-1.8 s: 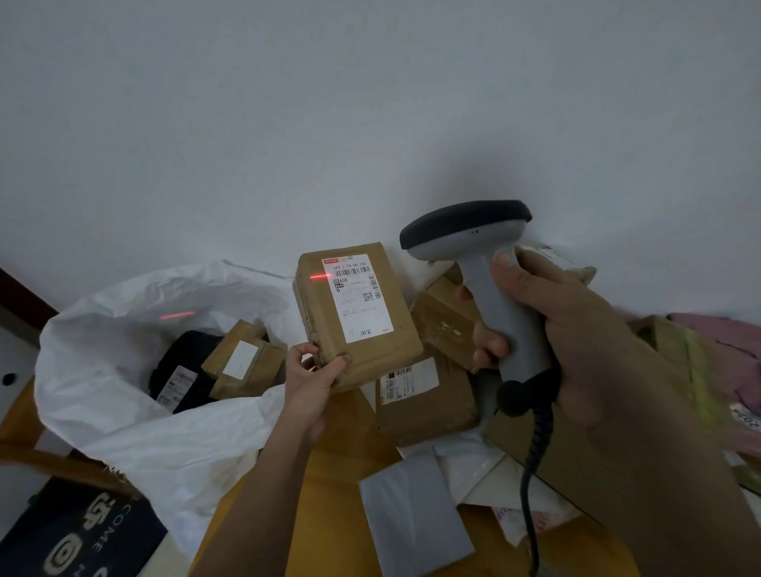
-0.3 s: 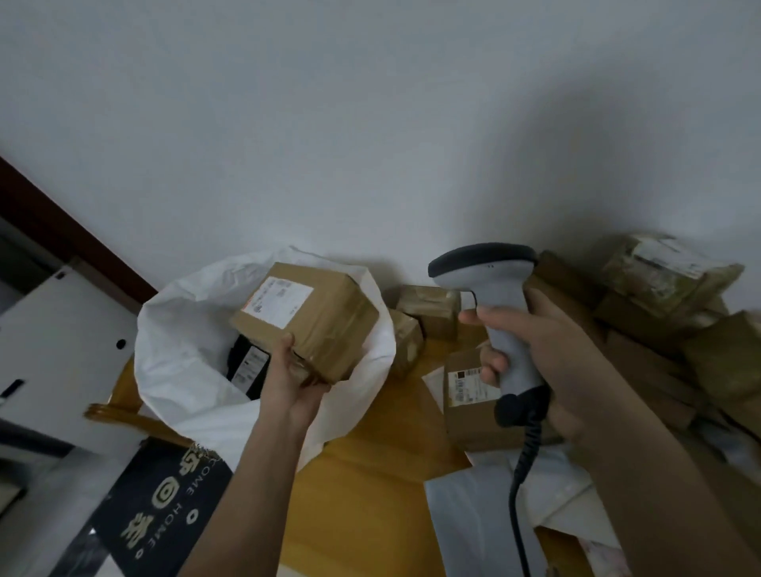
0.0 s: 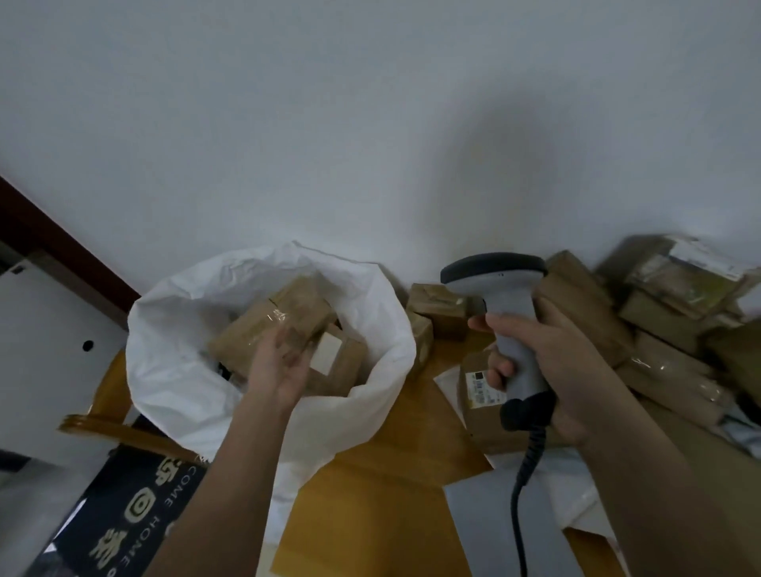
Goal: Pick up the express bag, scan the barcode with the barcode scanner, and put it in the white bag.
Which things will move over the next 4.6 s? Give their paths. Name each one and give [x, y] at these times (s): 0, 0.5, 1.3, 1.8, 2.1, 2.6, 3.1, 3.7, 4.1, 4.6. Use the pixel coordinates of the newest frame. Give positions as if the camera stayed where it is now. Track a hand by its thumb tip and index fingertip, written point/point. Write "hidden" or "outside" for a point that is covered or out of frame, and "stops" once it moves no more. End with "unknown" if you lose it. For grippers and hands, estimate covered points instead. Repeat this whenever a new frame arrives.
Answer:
grey corded barcode scanner: [511, 321] [606, 336] [736, 405] [685, 395] [663, 379] [672, 380] [704, 371] outside outside outside
cardboard box with red-marked white label: [271, 327] [252, 306] stops
square cardboard box with yellow-cornered label: [493, 402] [493, 402] [507, 399] [488, 395] [474, 398] [486, 372] [529, 360] [473, 351] [470, 348] [481, 353]
left hand: [291, 320]/[299, 321] [419, 348]/[424, 349] [518, 418]/[503, 431] [478, 402]/[441, 405] [436, 390]/[417, 381] [433, 362]/[430, 349] [531, 423]/[518, 403] [488, 394]/[445, 369] [487, 387]/[463, 379] [504, 390]/[477, 384]
right hand: [479, 313]/[480, 302] [572, 323]/[581, 309] [706, 393]/[700, 378] [655, 388]/[653, 371] [627, 374]/[638, 349] [628, 376]/[638, 352] [670, 354]/[698, 338] outside/[753, 322] outside outside

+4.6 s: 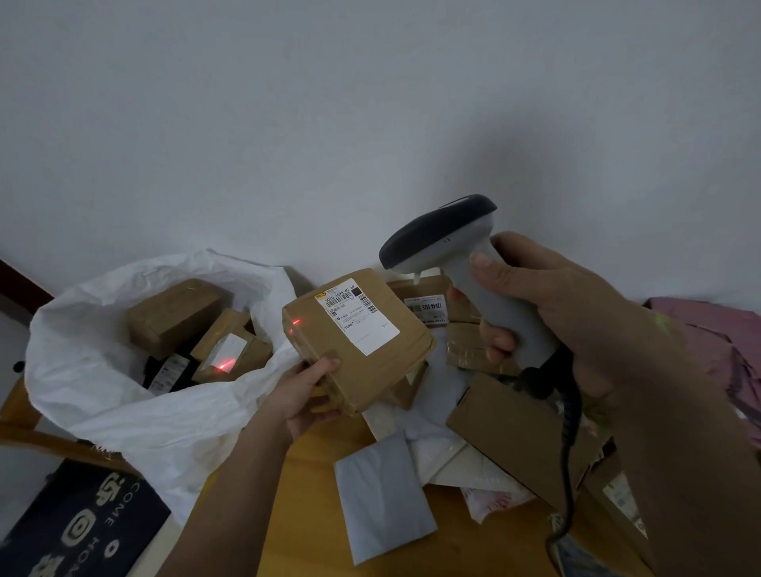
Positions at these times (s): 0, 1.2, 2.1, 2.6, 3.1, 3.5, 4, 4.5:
grey corded barcode scanner: [478, 277] [301, 314] [425, 289] [455, 295] [473, 293] [465, 304] [446, 311] [391, 310]
square cardboard box with yellow-cornered label: [358, 338] [191, 333] [169, 361] stops
cardboard box with blue-and-white label and red sticker: [407, 387] [407, 387] [407, 387] [382, 375] [384, 352] [399, 325] [389, 314] [394, 384]
left hand: [342, 360]/[334, 360] [169, 343]/[185, 345] [353, 362]/[357, 368] [385, 356]/[391, 380] [387, 350]/[375, 345] [378, 321]/[352, 289] [360, 334]/[339, 295] [348, 396]/[362, 318]
right hand: [473, 261]/[448, 262] [273, 291]/[290, 292] [406, 275]/[415, 276] [440, 283]/[442, 282] [456, 280]/[463, 282] [444, 272]/[459, 285] [408, 296]/[442, 296] [375, 371]/[389, 303]

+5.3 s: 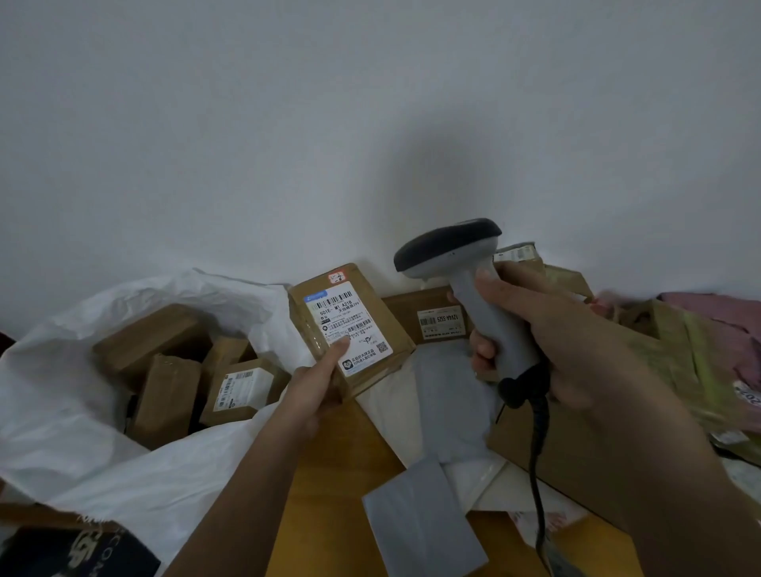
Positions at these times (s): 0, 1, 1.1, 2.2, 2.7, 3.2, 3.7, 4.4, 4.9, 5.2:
grey corded barcode scanner: [482, 295] [492, 289] [493, 288] [401, 330] [427, 326] [450, 314] [453, 309] [465, 316] [467, 317] [480, 320]
cardboard box with blue-and-white label and red sticker: [351, 330] [349, 333] [349, 333] [212, 356] [211, 370] [236, 358] stops
taped cardboard box with white-and-yellow label: [328, 349] [328, 349] [328, 349] [328, 349] [328, 349] [328, 349] [328, 349] [323, 343] [346, 345] [381, 337]
left hand: [348, 341]/[345, 354] [351, 342]/[344, 356] [350, 341]/[344, 357] [196, 340]/[183, 359] [265, 359]/[253, 362] [377, 376]/[354, 352] [376, 385]/[343, 358] [342, 379]/[361, 347] [374, 372]/[392, 336] [376, 363]/[387, 307]
right hand: [474, 276]/[450, 283] [493, 264]/[462, 272] [495, 264]/[461, 271] [382, 299]/[369, 309] [410, 302]/[400, 310] [431, 298]/[431, 298] [438, 299]/[439, 298] [450, 307]/[450, 307] [452, 306]/[453, 307] [461, 307]/[462, 307]

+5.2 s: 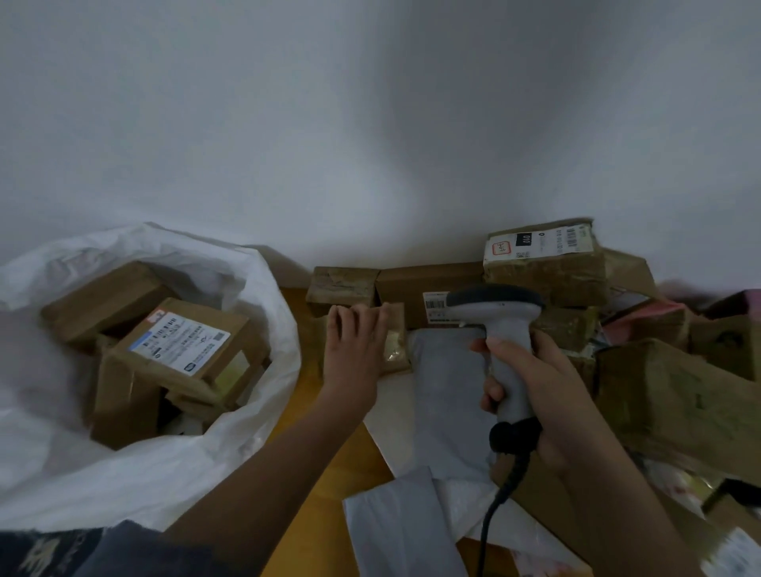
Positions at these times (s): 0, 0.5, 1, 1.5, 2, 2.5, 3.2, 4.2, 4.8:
grey corded barcode scanner: [508, 353] [524, 383] [545, 411] [568, 408] [540, 412] outside [728, 549] [325, 387] [239, 343]
taped cardboard box with white-and-yellow label: [371, 339] [352, 347] [398, 364] [419, 410] [339, 373] [321, 362] [330, 356] [144, 306] [35, 318]
left hand: [364, 366]/[381, 298] [350, 362]/[278, 333] [373, 402]/[369, 368] [412, 468]/[413, 408] [356, 403]/[337, 385] [345, 388]/[316, 370] [351, 382]/[323, 366] [170, 367]/[121, 299] [53, 373]/[28, 313]
right hand: [482, 332]/[483, 326] [483, 368]/[484, 356] [493, 387]/[532, 359] [500, 395]/[546, 361] [522, 374]/[501, 394] unknown

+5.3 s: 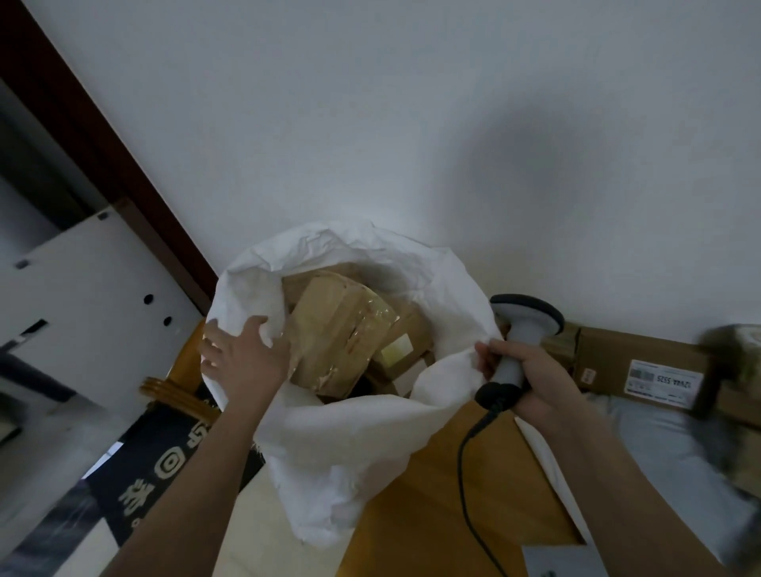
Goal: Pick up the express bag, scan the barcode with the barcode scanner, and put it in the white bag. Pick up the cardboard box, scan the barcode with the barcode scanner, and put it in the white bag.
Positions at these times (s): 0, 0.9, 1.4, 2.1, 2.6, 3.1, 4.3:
grey corded barcode scanner: [520, 345] [520, 298] [554, 346] [696, 404] outside outside outside
large white woven bag: [351, 369] [342, 364] [348, 369] [324, 376] [309, 373] stops
small grey express bag: [562, 563] [562, 563] [562, 563] [562, 563] [562, 563] outside [702, 515]
left hand: [281, 339]/[265, 323] [209, 331]/[207, 309] [236, 369]/[222, 357] [450, 408]/[433, 384] [642, 567]/[623, 519] [591, 575]/[590, 567] [743, 555]/[682, 507]
right hand: [483, 344]/[476, 341] [485, 297]/[491, 301] [511, 333]/[518, 341] [654, 380]/[663, 393] outside outside outside

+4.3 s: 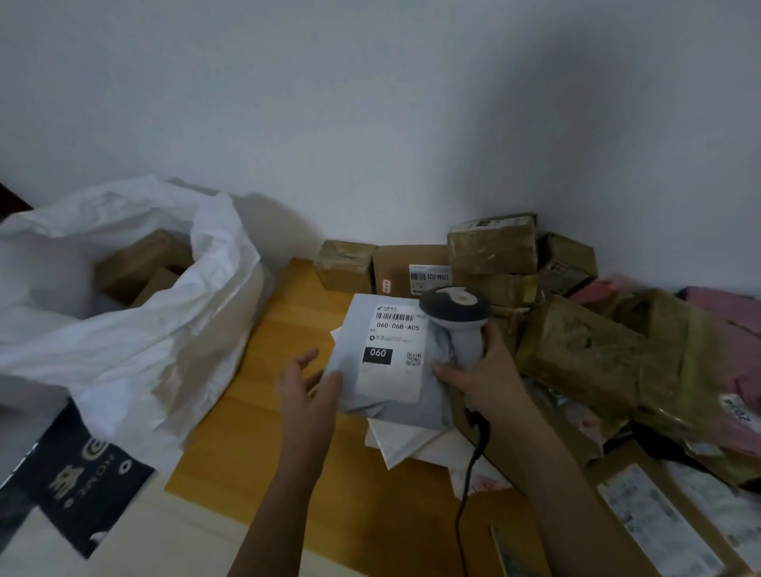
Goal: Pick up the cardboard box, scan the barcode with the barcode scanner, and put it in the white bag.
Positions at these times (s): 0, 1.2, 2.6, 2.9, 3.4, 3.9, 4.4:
grey corded barcode scanner: [464, 337] [442, 318] [394, 299] [359, 307] [408, 315] [480, 355] [485, 346]
small grey express bag: [390, 360] [333, 332] [267, 298] [117, 248] hidden hidden hidden
larger light grey express bag: [417, 361] [417, 361] [417, 361] [417, 361] [417, 361] [417, 361] [387, 340]
left hand: [338, 365]/[319, 346] [316, 352]/[309, 338] [241, 317]/[245, 310] [120, 294]/[93, 273] [229, 302]/[222, 280] [403, 393]/[382, 387] [342, 341]/[348, 340]
right hand: [429, 363]/[459, 313] [430, 291]/[412, 314] [364, 258]/[368, 294] [323, 281]/[336, 305] [386, 289]/[380, 309] [463, 333]/[453, 350] [467, 324]/[457, 337]

